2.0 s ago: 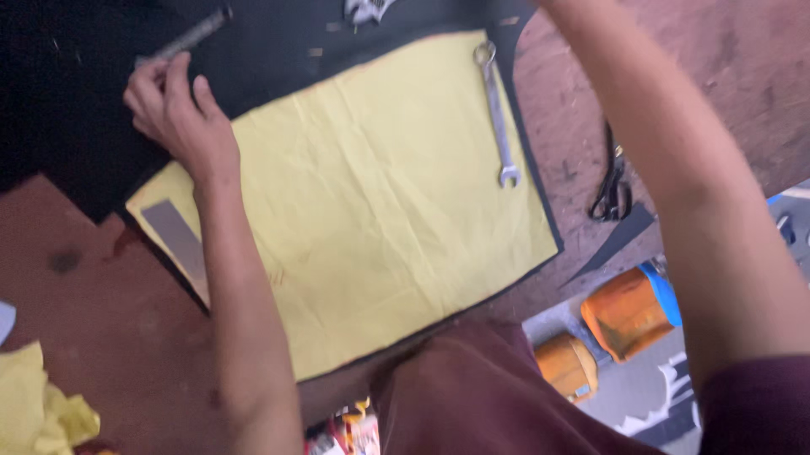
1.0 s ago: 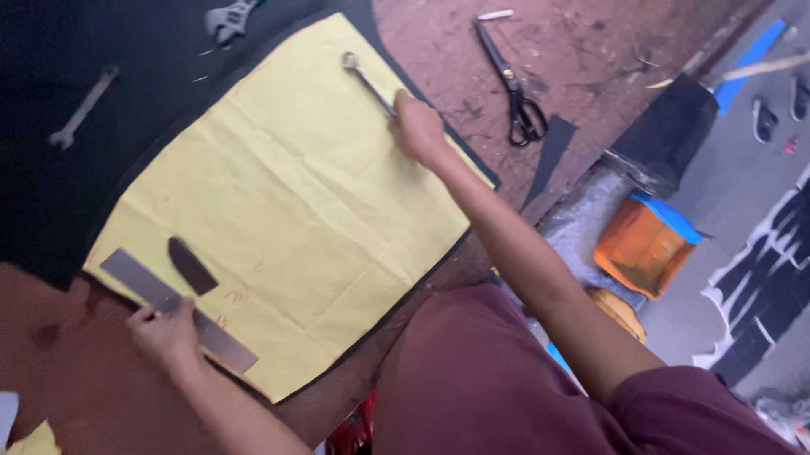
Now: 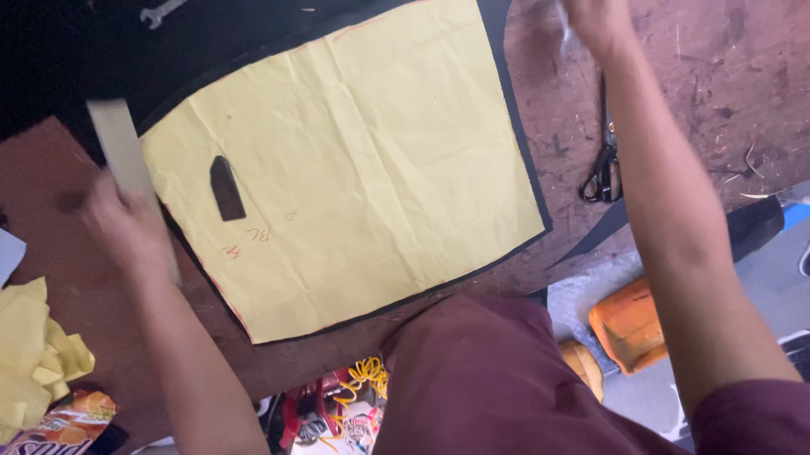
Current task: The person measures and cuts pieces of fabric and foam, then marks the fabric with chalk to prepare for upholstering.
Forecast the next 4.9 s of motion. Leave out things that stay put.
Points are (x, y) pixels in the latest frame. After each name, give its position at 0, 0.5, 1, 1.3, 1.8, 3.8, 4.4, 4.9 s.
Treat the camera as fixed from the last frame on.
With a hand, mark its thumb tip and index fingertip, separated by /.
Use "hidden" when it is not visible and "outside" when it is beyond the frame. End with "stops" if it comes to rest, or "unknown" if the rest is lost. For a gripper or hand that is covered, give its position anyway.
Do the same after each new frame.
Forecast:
dark pointed flat blade: (227, 188) (227, 188) (185, 181) (152, 200) (122, 267) stops
white chalk stick: (590, 1) (590, 1) (590, 1) (590, 1) (590, 1) (138, 287) (143, 279) (143, 270)

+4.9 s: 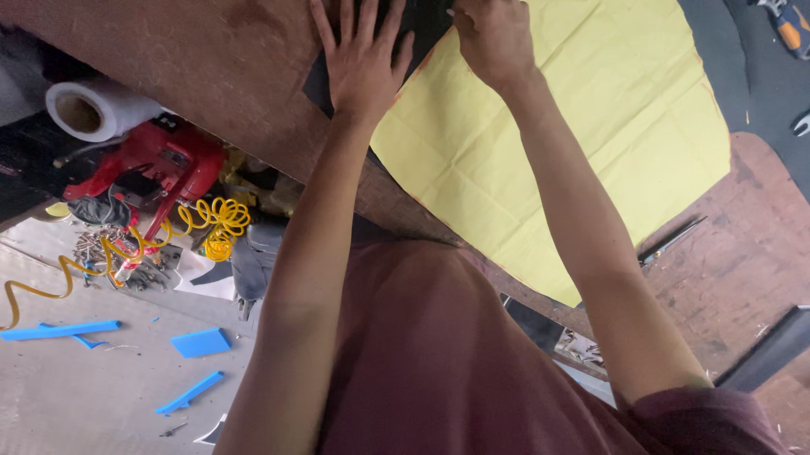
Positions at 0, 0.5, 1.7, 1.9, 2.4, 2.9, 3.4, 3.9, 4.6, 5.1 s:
yellow pattern sheet: (570, 133) (570, 133) (599, 189) (585, 193) (585, 193) (530, 200) (585, 251) (680, 250) (617, 322) (541, 92)
white chalk stick: (451, 13) hidden hidden (669, 126) (532, 212) (511, 235) (585, 255) (675, 299) hidden hidden
left hand: (404, 36)/outside (418, 44)/outside (476, 143)/(483, 94) (455, 127)/(457, 77) (549, 203)/(557, 133) (454, 160)/(458, 146) (569, 251)/(596, 235) (630, 272)/(721, 244) (498, 204)/(481, 155) (390, 51)/outside
right hand: (454, 18)/(463, 23) (494, 6)/(494, 1) (550, 42)/(548, 26) (649, 143)/(657, 106) (523, 227)/(534, 210) (499, 243)/(509, 231) (570, 256)/(554, 210) (652, 308)/(679, 287) (539, 226)/(544, 206) (530, 97)/(529, 69)

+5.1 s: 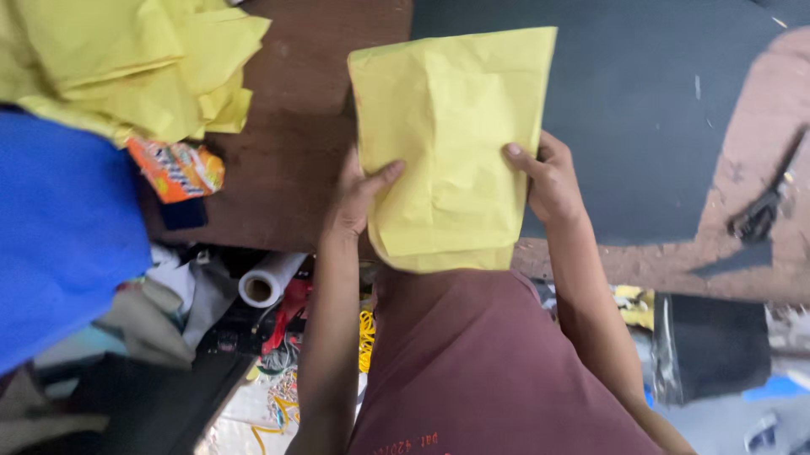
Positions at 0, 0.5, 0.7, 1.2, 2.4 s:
yellow pattern sheet: (449, 149) (429, 115) (419, 115) (397, 131) hidden
white chalk stick: hidden hidden (549, 104) hidden (507, 269)
left hand: (399, 167)/(388, 133) (396, 168)/(395, 138) (379, 164)/(378, 148) (363, 129)/(345, 91) (323, 99)/(284, 61)
right hand: (508, 148)/(502, 132) (523, 144)/(512, 136) (533, 141)/(529, 124) (476, 182)/(478, 166) (508, 259)/(500, 250)

